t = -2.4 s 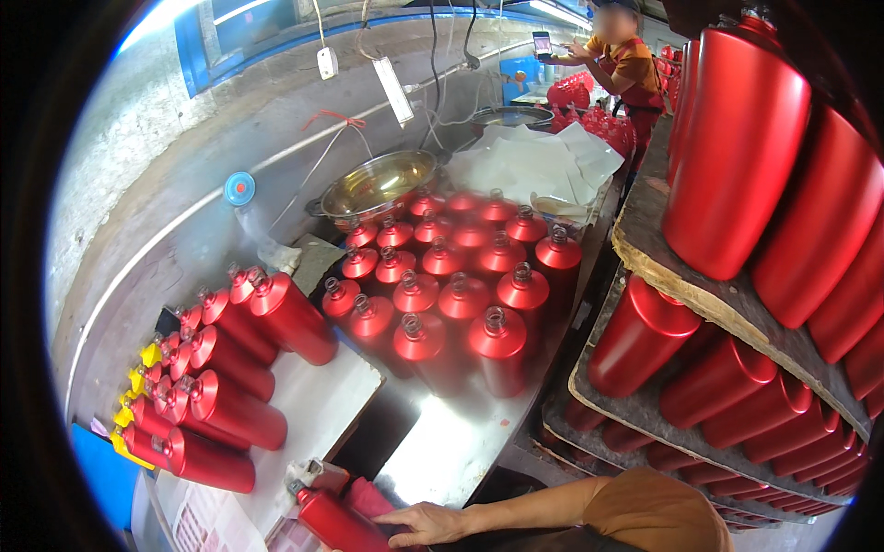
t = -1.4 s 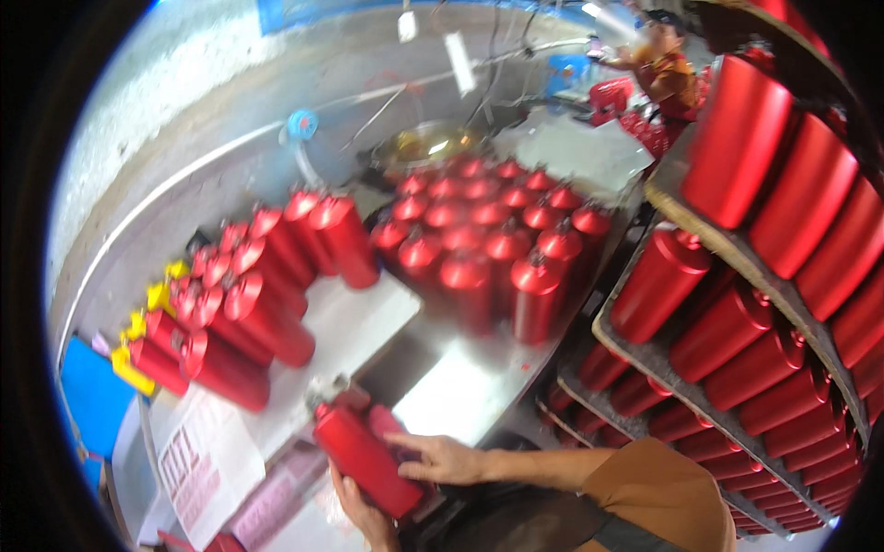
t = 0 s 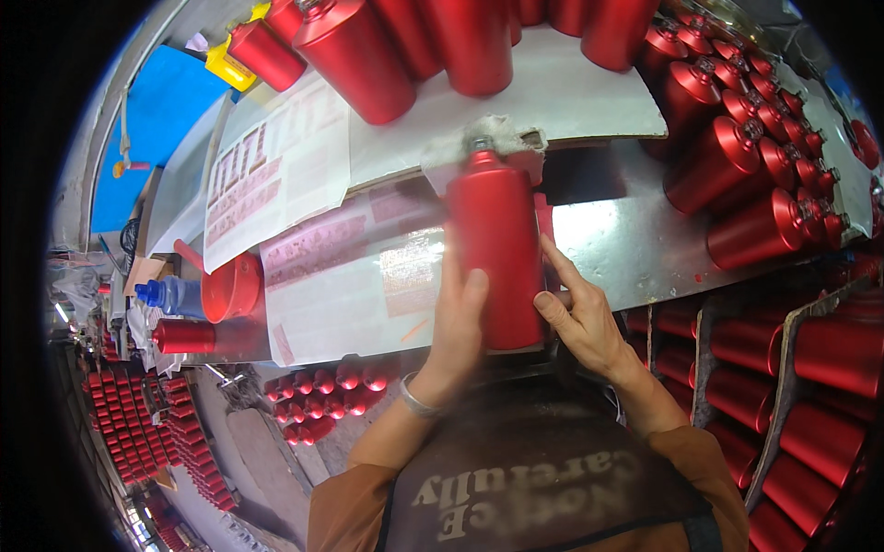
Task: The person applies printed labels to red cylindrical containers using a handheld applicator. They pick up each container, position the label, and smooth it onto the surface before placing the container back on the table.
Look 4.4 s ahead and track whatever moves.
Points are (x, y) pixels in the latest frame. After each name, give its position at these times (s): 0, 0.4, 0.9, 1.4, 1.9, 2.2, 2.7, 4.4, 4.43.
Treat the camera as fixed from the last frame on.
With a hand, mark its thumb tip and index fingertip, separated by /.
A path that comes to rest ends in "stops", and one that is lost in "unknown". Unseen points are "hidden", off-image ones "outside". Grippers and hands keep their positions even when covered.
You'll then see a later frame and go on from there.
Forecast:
left hand: (474, 269)/(451, 225) (492, 268)/(458, 218) (426, 263)/(390, 229) (233, 267)/(235, 281) (346, 290)/(338, 270) (279, 254)/(261, 241) (286, 147)/(268, 158) (490, 278)/(491, 267) (492, 281)/(494, 271)
right hand: (536, 297)/(552, 233) (531, 300)/(554, 231) (565, 282)/(563, 236) (603, 247)/(593, 227) (597, 256)/(589, 237) (604, 253)/(594, 236) (595, 249)/(586, 234) (607, 251)/(597, 233) (605, 251)/(596, 233)

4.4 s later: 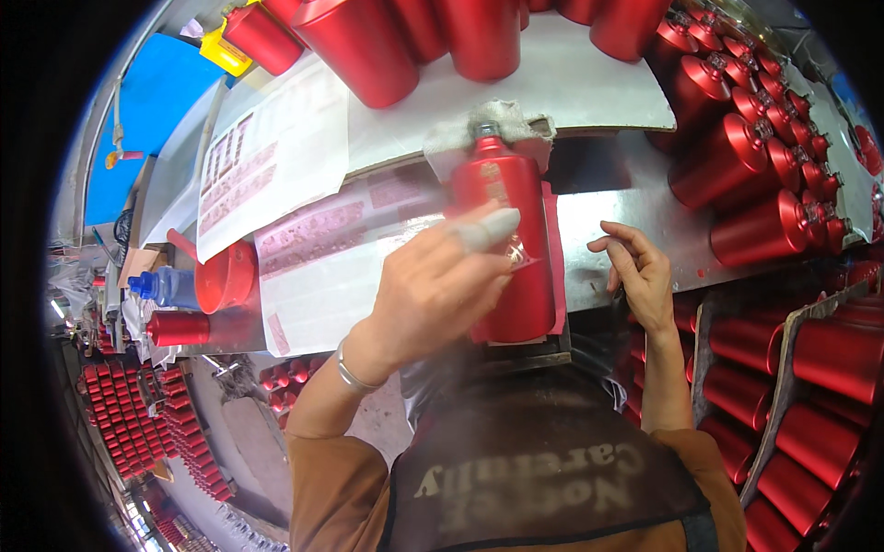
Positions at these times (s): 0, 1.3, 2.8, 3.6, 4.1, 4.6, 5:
gold lettering decal label: (501, 207) (510, 231) stops
black squeegee card: (619, 304) (573, 275) hidden (585, 294) (570, 254) stops
left hand: (497, 272)/(500, 262) (502, 258)/(504, 189) (493, 270)/(454, 209) (492, 262)/(443, 201) (506, 218)/(445, 169) stops
right hand: (610, 243)/(601, 224) (528, 203)/(541, 165) (530, 272)/(543, 212) (544, 216)/(540, 192) (500, 170)/(527, 164) (498, 167)/(526, 158) (495, 177)/(527, 160)

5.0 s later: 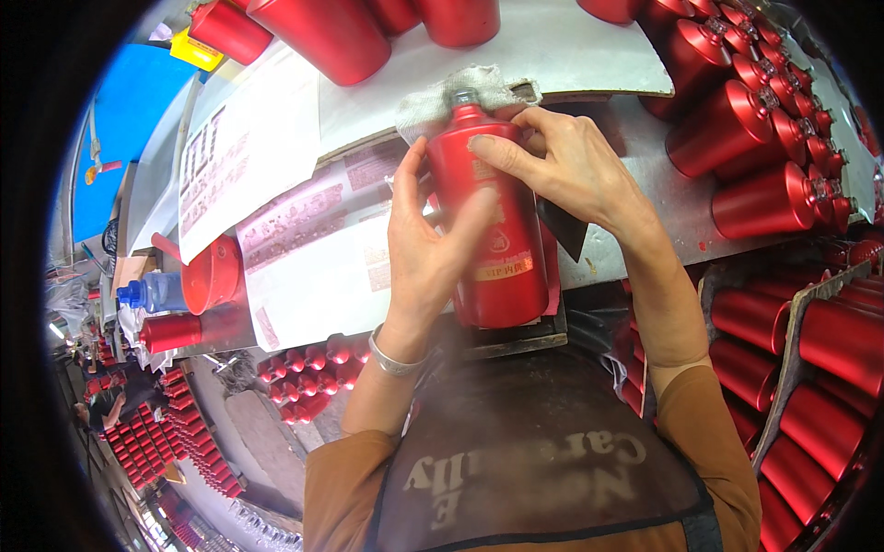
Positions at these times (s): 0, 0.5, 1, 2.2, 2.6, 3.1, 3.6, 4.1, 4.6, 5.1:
black squeegee card: (564, 228) (607, 173) (552, 142) hidden hidden (479, 163) (543, 217) (532, 164) hidden hidden
left hand: (491, 194)/(423, 145) (492, 193)/(426, 146) (492, 193)/(424, 145) (370, 214)/(374, 184) (369, 216)/(378, 187) (376, 214)/(389, 185) (471, 241)/(427, 187) (434, 229)/(434, 186) (385, 229)/(401, 191) (373, 225)/(392, 193)
right hand: (475, 149)/(512, 129) (628, 112)/(585, 129) (557, 137)/(547, 103) (473, 334)/(449, 325) (480, 341)/(460, 330) (505, 205)/(491, 178) (582, 245)/(571, 225) (547, 185)/(538, 153) (497, 310)/(483, 298) (491, 282)/(481, 272)

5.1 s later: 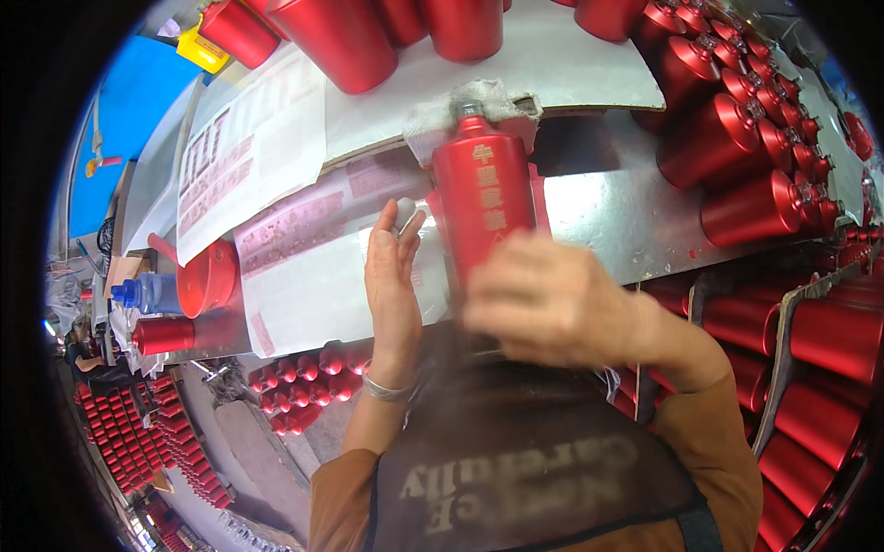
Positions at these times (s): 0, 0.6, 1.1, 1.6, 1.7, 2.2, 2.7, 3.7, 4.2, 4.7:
red bottle: (489, 207) (490, 222) (492, 229) (492, 229) (492, 229) (488, 226) (491, 224) (491, 235) stops
black squeegee card: hidden (537, 255) (526, 258) (516, 261) (550, 328) (505, 320) (590, 154) (616, 282) (605, 282) (604, 280)
left hand: (377, 230)/(394, 201) (450, 236)/(424, 194) (425, 244)/(418, 205) (447, 276)/(404, 210) (489, 314)/(437, 230) (519, 327)/(452, 237) (506, 325)/(440, 240) (289, 296)/(265, 293) (272, 328)/(251, 325) (278, 277)/(252, 273)
right hand: (494, 284)/(486, 273) (555, 256)/(547, 232) (494, 196)/(477, 171) (560, 267)/(542, 253) (578, 323)/(559, 312) (547, 319)/(531, 308) (604, 117)/(575, 104) (611, 214)/(589, 206) (600, 213)/(579, 207) (598, 217)/(579, 209)

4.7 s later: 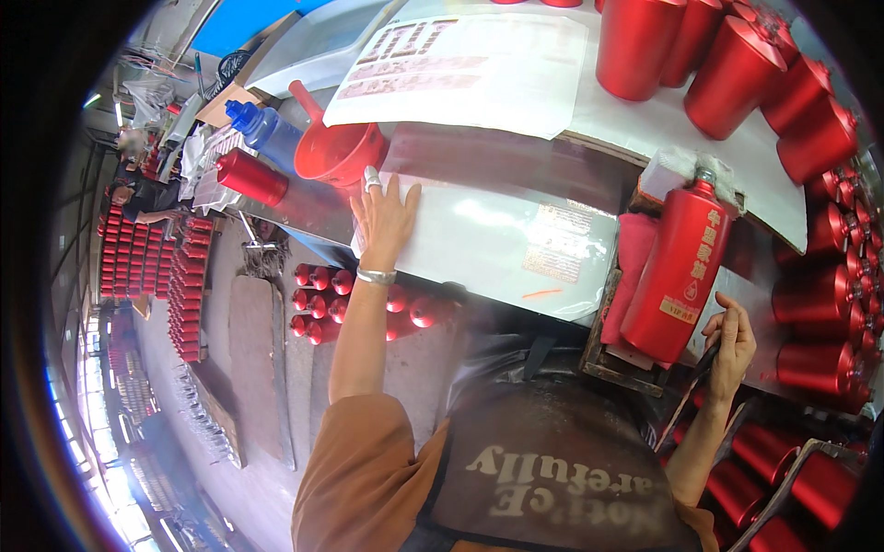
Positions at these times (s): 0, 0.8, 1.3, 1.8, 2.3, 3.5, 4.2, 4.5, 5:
long translucent decal strip: hidden (426, 235) (724, 309) (686, 361) (692, 351) (693, 343) (686, 339) (692, 342) (664, 337)
black squeegee card: (707, 359) (711, 360) (755, 356) (761, 439) (758, 418) (747, 401) (734, 386) (716, 388) (674, 390)
left hand: (417, 194)/(391, 175) (378, 263)/(383, 269) (692, 250)/(673, 254) (615, 324)/(602, 319) (634, 328)/(620, 326) (658, 326)/(634, 240) (657, 328)/(636, 240) (648, 316)/(630, 246) (635, 318)/(621, 251)
right hand: (730, 309)/(717, 294) (734, 303)/(724, 289) (708, 310)/(682, 225) (734, 402)/(730, 397) (745, 372)/(741, 381) (739, 355)/(735, 363) (737, 337)/(740, 331) (708, 339)/(719, 301) (672, 326)/(702, 276)

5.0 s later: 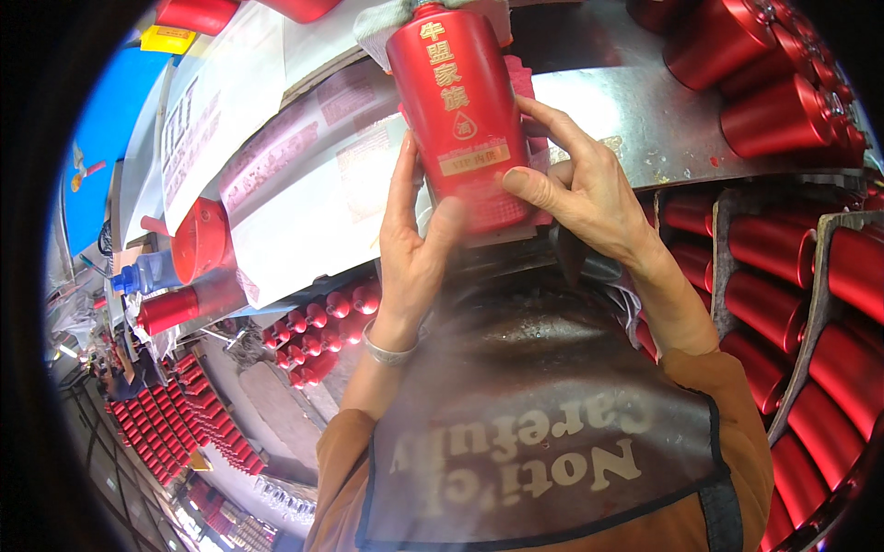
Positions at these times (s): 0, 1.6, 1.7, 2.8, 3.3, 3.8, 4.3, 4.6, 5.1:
black squeegee card: (569, 248) hidden hidden (625, 183) (574, 187) (489, 230) (475, 228) (502, 252) (556, 197)
left hand: (457, 200)/(411, 143) (433, 189)/(412, 137) (432, 189)/(412, 137) (450, 195)/(415, 139) (479, 206)/(417, 142) (480, 210)/(425, 142) (485, 205)/(428, 141) (490, 214)/(426, 142) (514, 214)/(422, 117)
right hand: (502, 179)/(520, 97) (554, 207)/(549, 146) (553, 220)/(547, 163) (656, 140)/(623, 126) (582, 175)/(600, 132) (500, 294)/(477, 270) (492, 291)/(469, 260) (497, 246)/(477, 220) (575, 187)/(580, 154)

